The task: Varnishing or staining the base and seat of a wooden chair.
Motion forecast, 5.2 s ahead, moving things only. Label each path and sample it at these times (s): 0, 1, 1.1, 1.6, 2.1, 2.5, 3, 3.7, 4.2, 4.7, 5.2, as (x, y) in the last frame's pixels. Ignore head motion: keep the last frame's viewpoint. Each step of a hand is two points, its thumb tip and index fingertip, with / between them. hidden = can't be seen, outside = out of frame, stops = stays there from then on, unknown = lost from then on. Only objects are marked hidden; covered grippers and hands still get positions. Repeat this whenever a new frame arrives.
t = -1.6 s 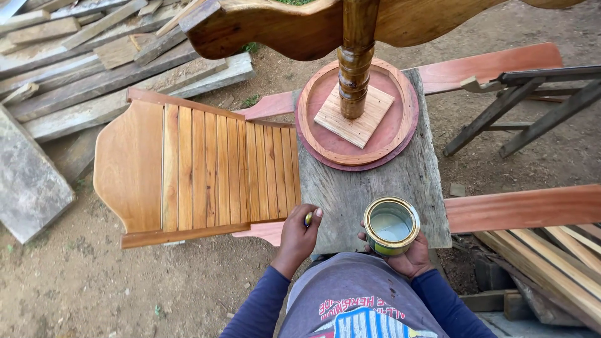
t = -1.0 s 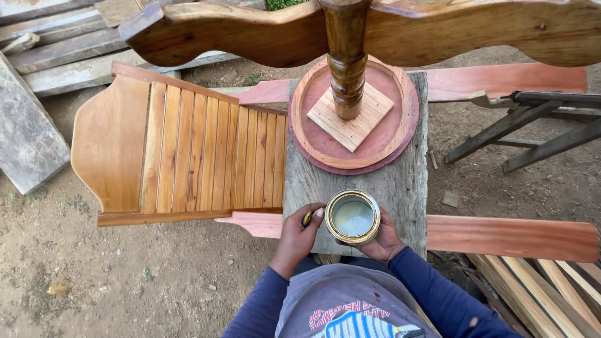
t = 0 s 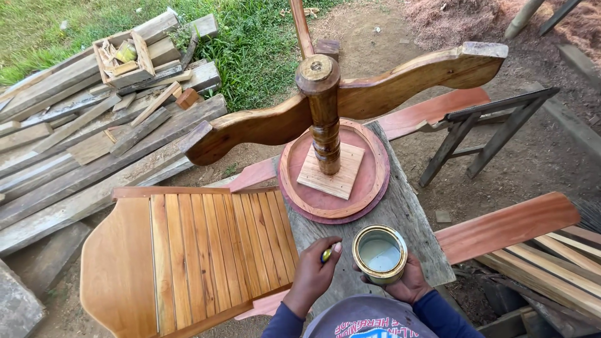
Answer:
open green varnish can: (379, 254) (383, 254) (382, 257) (388, 261) (388, 263) (387, 261) (379, 264) (381, 278) (402, 302) (405, 270) (386, 268)
blue and yellow paintbrush: (327, 253) (363, 261) (376, 261) (386, 260) (389, 256) (385, 255) (374, 262) (285, 189) (319, 157) (332, 158) (313, 138)
left hand: (340, 247)/(339, 240) (362, 271)/(358, 260) (379, 273)/(375, 259) (394, 270)/(389, 258) (399, 262)/(391, 252) (393, 261)/(386, 251) (377, 263)/(374, 256) (280, 210)/(277, 198) (326, 186)/(330, 168) (340, 189)/(345, 175) (332, 164)/(329, 152)
right hand: (401, 242)/(367, 240) (403, 232)/(369, 227) (402, 232)/(368, 228) (405, 233)/(370, 231) (401, 235)/(367, 235) (402, 236)/(369, 235) (397, 238)/(365, 236) (407, 269)/(381, 260) (429, 293)/(397, 278) (425, 251)/(384, 252) (402, 248)/(363, 255)

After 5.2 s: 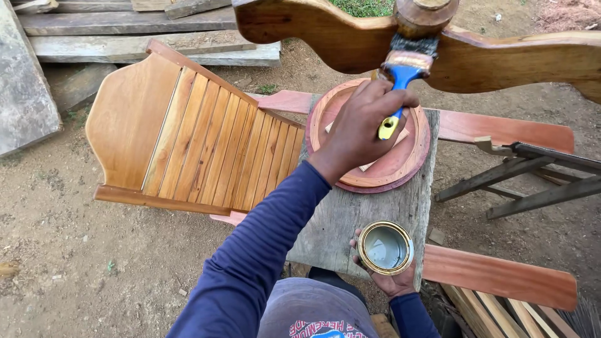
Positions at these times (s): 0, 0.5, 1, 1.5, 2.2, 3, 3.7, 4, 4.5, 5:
open green varnish can: (385, 248) (327, 257) (184, 246) (142, 176) (156, 145) (148, 141) (124, 152) (132, 157) (140, 183) (135, 136)
blue and yellow paintbrush: (403, 80) (325, 146) (86, 290) outside (65, 45) (68, 17) (105, 29) (178, 32) (172, 133) (230, 51)
left hand: (405, 119)/(411, 104) (316, 180)/(322, 168) (81, 288)/(93, 284) outside (57, 34)/(67, 44) (64, 19)/(73, 21) (101, 33)/(110, 34) (172, 36)/(174, 37) (184, 132)/(183, 129) (217, 52)/(222, 52)
right hand: (411, 239)/(370, 225) (348, 246)/(318, 234) (190, 221)/(166, 226) (142, 152)/(122, 156) (169, 126)/(157, 119) (164, 125)/(164, 116) (141, 146)/(149, 128) (145, 153)/(159, 132) (142, 180)/(174, 168) (137, 131)/(170, 132)

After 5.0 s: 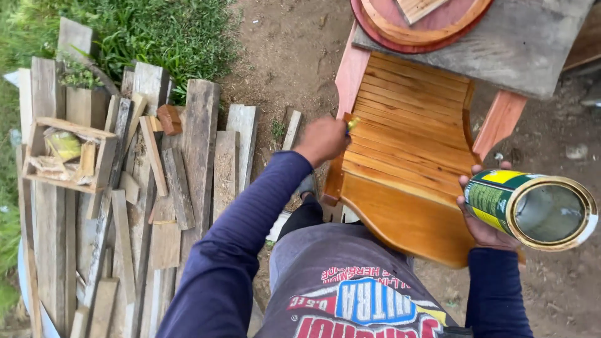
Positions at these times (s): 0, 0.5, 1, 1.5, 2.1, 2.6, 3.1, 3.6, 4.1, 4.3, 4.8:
open green varnish can: (531, 208) (492, 222) (430, 189) (428, 195) (431, 197) (393, 143) (405, 100) (403, 62) (402, 18) (391, 5) (375, 16)
blue and yellow paintbrush: (348, 129) (330, 143) (300, 174) (309, 166) (320, 157) (309, 105) (311, 25) outside outside outside outside
left hand: (350, 143)/(343, 140) (337, 143)/(331, 147) (298, 166)/(299, 170) (307, 157)/(307, 159) (321, 158)/(323, 159) (311, 98)/(311, 101) (313, 17)/(313, 23) outside outside outside outside
right hand: (529, 204)/(506, 176) (495, 218)/(472, 187) (435, 177)/(413, 156) (433, 181)/(416, 158) (442, 183)/(426, 158) (414, 140)/(389, 117) (422, 92)/(411, 71) (422, 55)/(409, 38) (420, 11)/outside outside (394, 14)/outside

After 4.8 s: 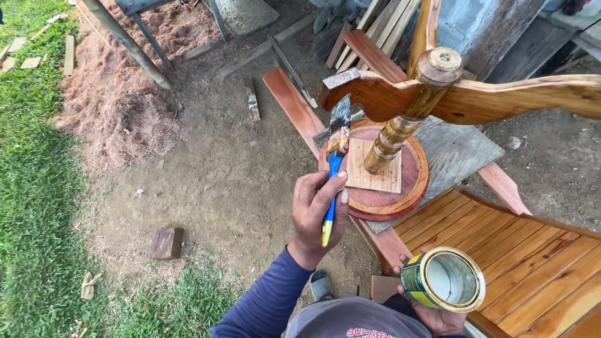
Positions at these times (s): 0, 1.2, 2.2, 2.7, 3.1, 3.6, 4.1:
open green varnish can: (443, 280) hidden (468, 226) (464, 225) stops
blue and yellow paintbrush: (335, 161) (369, 123) (330, 144) (365, 144) (360, 134) (358, 135) (367, 139)
left hand: (346, 192)/(342, 175) (383, 144)/(382, 133) (353, 166)/(350, 154) (376, 169)/(379, 151) (376, 160)/(378, 143) (374, 163)/(377, 147) (381, 167)/(384, 154)

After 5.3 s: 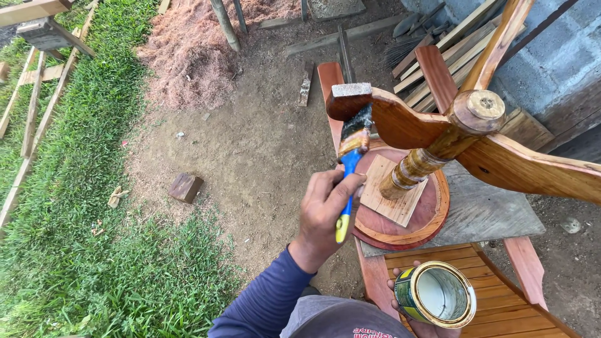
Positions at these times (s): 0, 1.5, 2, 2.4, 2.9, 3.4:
blue and yellow paintbrush: (350, 164) (350, 158) (391, 173) (394, 170) (368, 165) (394, 176)
left hand: (363, 192)/(362, 177) (387, 182)/(374, 179) (418, 199)/(404, 192) (418, 195)/(405, 193) (414, 193)/(393, 190) (429, 205)/(410, 198)

